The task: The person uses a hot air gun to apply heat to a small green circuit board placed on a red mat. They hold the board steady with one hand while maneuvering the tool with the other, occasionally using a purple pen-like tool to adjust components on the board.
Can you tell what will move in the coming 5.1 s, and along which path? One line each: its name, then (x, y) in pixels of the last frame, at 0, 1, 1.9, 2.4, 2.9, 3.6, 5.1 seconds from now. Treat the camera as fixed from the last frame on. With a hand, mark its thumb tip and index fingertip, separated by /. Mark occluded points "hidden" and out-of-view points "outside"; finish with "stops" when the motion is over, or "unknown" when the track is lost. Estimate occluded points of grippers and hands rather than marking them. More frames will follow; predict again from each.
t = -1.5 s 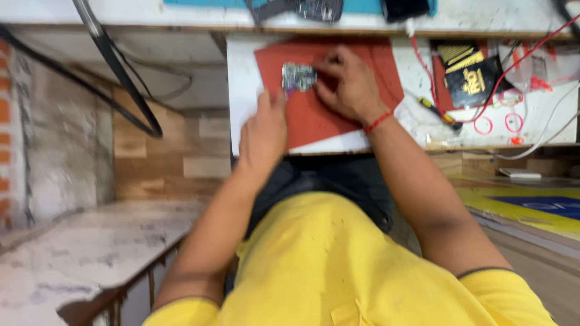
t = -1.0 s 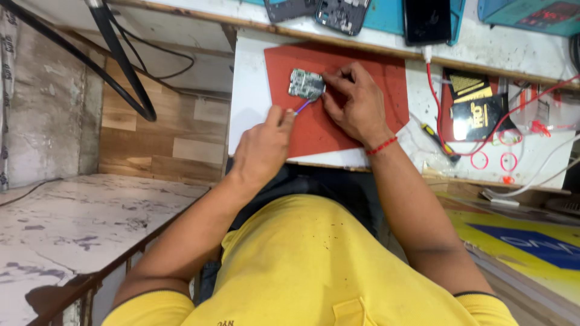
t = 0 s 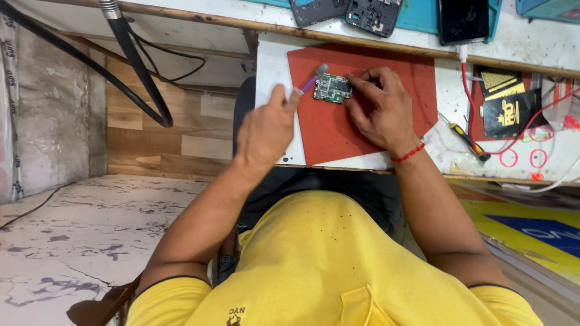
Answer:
purple toothbrush: (293, 100) (304, 114) (308, 117) (304, 121) (394, 123) (364, 128) (365, 127)
left hand: (285, 111)/(295, 91) (296, 121)/(308, 103) (302, 124)/(315, 107) (297, 132)/(309, 112) (346, 152)/(347, 143) (328, 109)/(315, 82) (329, 119)/(317, 94)
right hand: (343, 97)/(344, 72) (351, 91)/(354, 68) (352, 87)/(352, 66) (348, 84)/(350, 60) (385, 117)/(373, 120) (361, 130)/(335, 97) (366, 132)/(344, 104)

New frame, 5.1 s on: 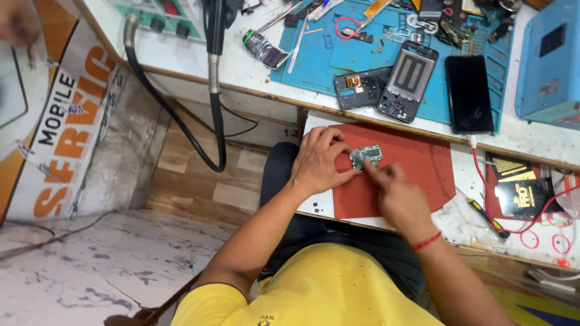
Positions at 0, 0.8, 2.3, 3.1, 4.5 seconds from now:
purple toothbrush: (385, 185) (399, 168) (384, 184) (377, 182) (387, 187)
right hand: (386, 189)/(367, 164) (394, 181)/(375, 155) (391, 181)/(366, 157) (376, 183)/(358, 152) (389, 185)/(376, 155)

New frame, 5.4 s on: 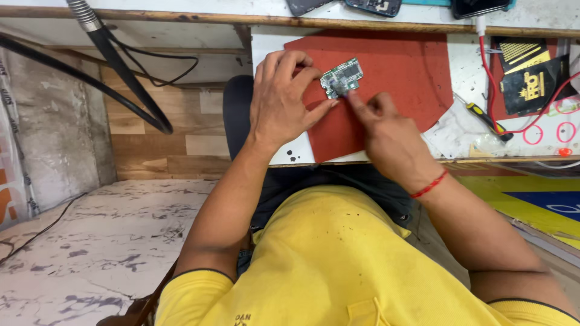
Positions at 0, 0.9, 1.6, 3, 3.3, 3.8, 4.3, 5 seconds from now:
small green circuit board: (341, 79) (337, 79) (333, 80) (347, 85) (352, 84) (352, 84) (352, 84) (351, 103)
purple toothbrush: (372, 120) (381, 89) (367, 90) (411, 82) (442, 80) (449, 90) (449, 90) hidden
black hot air gun with hose: (82, 14) (82, 14) (82, 14) (82, 14) (82, 14) outside (347, 126) (279, 143)
left hand: (333, 104)/(315, 76) (334, 104)/(316, 78) (331, 103)/(316, 77) (336, 107)/(321, 76) outside outside (335, 196)/(307, 192) (287, 129)/(285, 120)
right hand: (374, 120)/(348, 83) (378, 105)/(354, 75) (368, 104)/(345, 72) (403, 91)/(378, 56) (419, 93)/(427, 67) (400, 109)/(411, 78) (360, 130)/(364, 116) (376, 112)/(361, 83)

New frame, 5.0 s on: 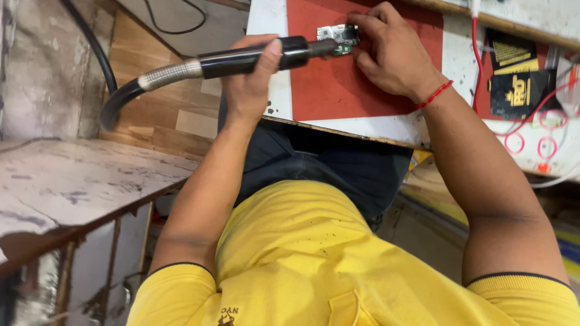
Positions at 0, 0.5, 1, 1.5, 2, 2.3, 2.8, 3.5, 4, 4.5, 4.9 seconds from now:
small green circuit board: (338, 38) (338, 36) (335, 34) (335, 30) (342, 21) (345, 19) (344, 25) stops
black hot air gun with hose: (258, 58) (261, 51) (263, 55) (272, 55) (272, 46) (263, 38) (250, 22) (261, 35) (260, 25) (266, 24) (271, 27)
left hand: (269, 43)/(270, 40) (284, 42)/(278, 37) (285, 44)/(277, 39) (293, 44)/(286, 32) (296, 39)/(289, 24) (289, 35)/(279, 18) (277, 19)/(276, 21) (283, 26)/(279, 16) (281, 21)/(278, 11) (292, 20)/(287, 8) (296, 24)/(291, 11)
right hand: (360, 52)/(351, 16) (357, 44)/(355, 22) (355, 36)/(353, 21) (357, 34)/(350, 13) (370, 28)/(368, 8) (371, 25)/(380, 17) (377, 28)/(380, 25) (373, 33)/(372, 17) (376, 26)/(382, 21) (368, 27)/(365, 1) (371, 31)/(367, 5)

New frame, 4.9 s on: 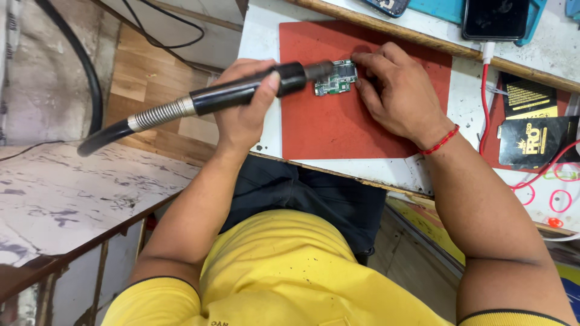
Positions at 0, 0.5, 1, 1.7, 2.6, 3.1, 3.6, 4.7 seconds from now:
black hot air gun with hose: (252, 88) (252, 90) (254, 96) (253, 95) (246, 84) (251, 88) (251, 102) (245, 91)
left hand: (278, 84)/(274, 69) (276, 82)/(272, 68) (274, 82)/(270, 69) (274, 86)/(271, 71) (272, 76)/(266, 61) (272, 84)/(269, 66) (271, 94)/(267, 82) (268, 81)/(262, 67)

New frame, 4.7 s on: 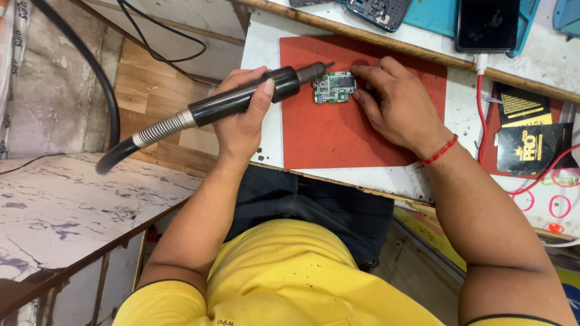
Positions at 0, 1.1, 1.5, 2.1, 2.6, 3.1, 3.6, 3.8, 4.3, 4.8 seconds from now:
small green circuit board: (334, 87) (341, 78) (337, 75) (337, 78) (335, 76) (334, 75) (335, 81) (335, 80) (335, 97) (331, 107)
black hot air gun with hose: (248, 95) (250, 92) (263, 105) (259, 98) (265, 107) (261, 104) (256, 98) (262, 105) (247, 112) (238, 118)
left hand: (271, 85)/(266, 72) (270, 82)/(265, 71) (289, 101)/(282, 82) (282, 97)/(277, 77) (293, 106)/(288, 85) (287, 102)/(280, 82) (280, 91)/(272, 75) (285, 102)/(280, 86) (268, 104)/(263, 89) (260, 107)/(258, 96)
right hand: (357, 95)/(355, 70) (365, 86)/(363, 63) (360, 85)/(360, 61) (362, 86)/(361, 64) (359, 85)/(358, 63) (359, 85)/(359, 62) (356, 87)/(353, 61) (358, 90)/(354, 62) (358, 105)/(355, 79) (353, 114)/(351, 90)

